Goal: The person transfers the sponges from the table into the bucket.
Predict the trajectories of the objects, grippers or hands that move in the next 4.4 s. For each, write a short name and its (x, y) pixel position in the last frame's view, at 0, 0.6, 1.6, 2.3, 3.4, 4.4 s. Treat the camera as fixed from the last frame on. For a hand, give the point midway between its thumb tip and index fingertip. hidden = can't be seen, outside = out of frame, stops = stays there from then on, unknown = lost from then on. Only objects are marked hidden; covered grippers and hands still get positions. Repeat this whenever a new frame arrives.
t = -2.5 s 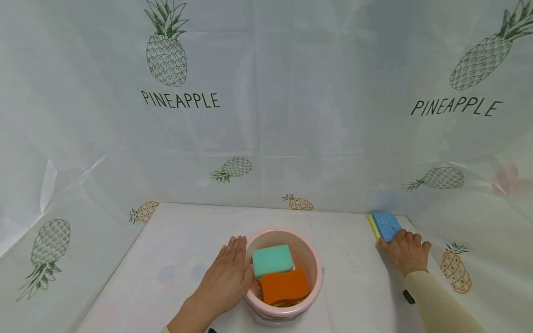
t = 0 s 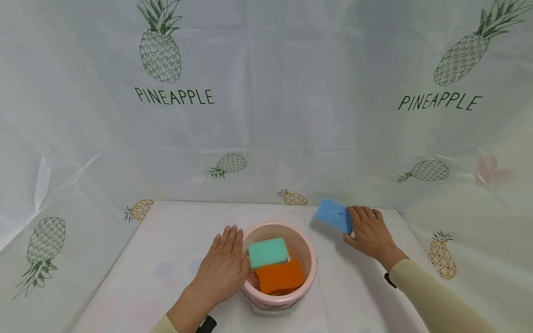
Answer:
blue sponge: (336, 216) (313, 208) (277, 257) stops
right hand: (351, 224) (329, 216) (290, 257) (287, 261) (304, 228) (347, 220)

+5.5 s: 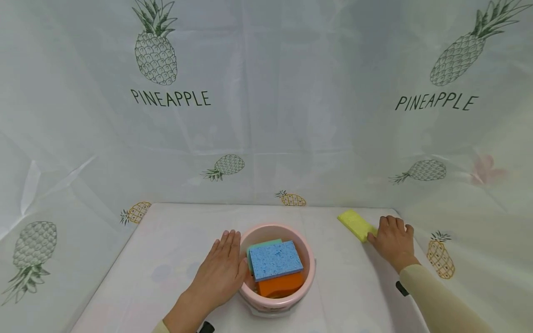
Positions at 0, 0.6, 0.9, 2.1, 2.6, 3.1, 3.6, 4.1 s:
yellow sponge: (357, 225) (356, 222) (356, 224) (347, 223) (326, 216) (291, 231) (277, 258) (273, 259)
right hand: (382, 233) (373, 234) (371, 237) (363, 236) (345, 223) (310, 235) (294, 255) (289, 257)

